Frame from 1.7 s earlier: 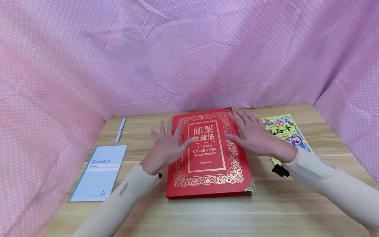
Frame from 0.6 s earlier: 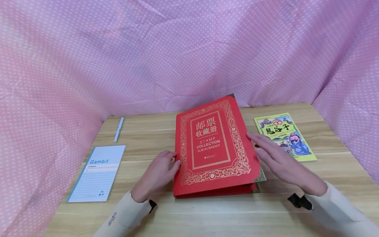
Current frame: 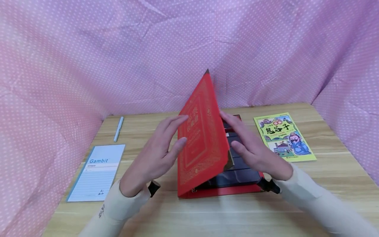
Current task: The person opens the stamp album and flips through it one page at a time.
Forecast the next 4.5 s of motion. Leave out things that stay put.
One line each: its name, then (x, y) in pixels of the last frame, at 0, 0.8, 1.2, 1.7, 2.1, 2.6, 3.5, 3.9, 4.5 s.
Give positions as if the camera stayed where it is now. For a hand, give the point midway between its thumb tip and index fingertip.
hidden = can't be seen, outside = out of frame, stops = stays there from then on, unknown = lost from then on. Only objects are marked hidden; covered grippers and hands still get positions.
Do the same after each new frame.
red stamp album binder: (210, 148) (193, 153) (186, 154) (190, 154) (192, 155) stops
left hand: (187, 130) (139, 130) (100, 140) (115, 162) (125, 170) (130, 176) (136, 181) stops
right hand: (224, 129) (218, 153) (240, 164) (248, 166) (255, 172) (260, 176) (258, 175) (256, 169) (237, 161)

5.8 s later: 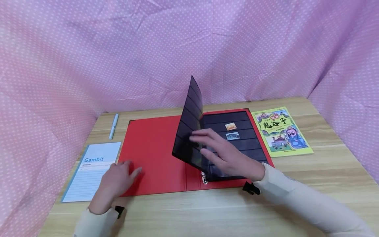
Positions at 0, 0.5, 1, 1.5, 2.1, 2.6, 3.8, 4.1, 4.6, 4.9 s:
left hand: (133, 170) (158, 152) (171, 168) (168, 169) (160, 169) (156, 172) unknown
right hand: (193, 150) (193, 173) (200, 152) (198, 152) (191, 155) (188, 159) (260, 170) (258, 172) (251, 169) (248, 168)

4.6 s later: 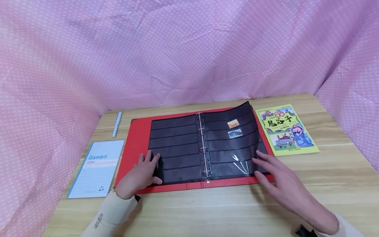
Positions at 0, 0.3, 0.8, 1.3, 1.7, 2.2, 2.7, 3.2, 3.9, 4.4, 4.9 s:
right hand: (253, 168) (251, 168) (237, 170) (212, 164) (212, 146) (215, 142) (206, 145) (197, 168) (204, 148) (197, 150) (194, 152)

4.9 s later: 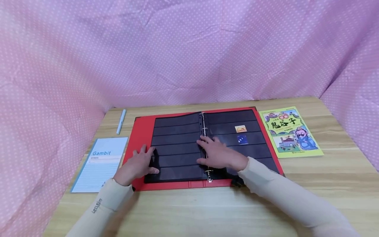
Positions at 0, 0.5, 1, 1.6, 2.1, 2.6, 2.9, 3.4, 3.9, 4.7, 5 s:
left hand: (154, 162) (153, 162) (153, 162) (154, 162) (154, 162) (154, 162) (154, 162) (154, 161) (154, 161) (161, 145) (167, 155)
right hand: (197, 151) (255, 164) (263, 170) (252, 162) (232, 166) (221, 163) (207, 156) (186, 154) (172, 159) (199, 163) (200, 155)

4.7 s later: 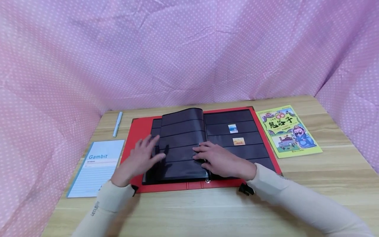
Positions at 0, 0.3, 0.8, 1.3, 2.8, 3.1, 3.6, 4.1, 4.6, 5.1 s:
left hand: (158, 146) (165, 157) (160, 158) (154, 162) (152, 163) stops
right hand: (197, 164) (198, 156) (200, 147) (192, 151) (257, 164) (258, 160) (247, 159) (238, 152) (219, 144) (205, 148)

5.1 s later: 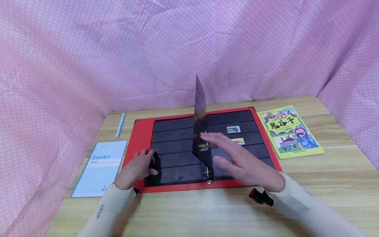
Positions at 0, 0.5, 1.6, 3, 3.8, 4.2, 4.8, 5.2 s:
left hand: (153, 164) (149, 141) (159, 159) (152, 161) (152, 163) stops
right hand: (205, 149) (203, 167) (200, 155) (195, 152) (257, 165) (257, 159) (231, 155) (211, 145)

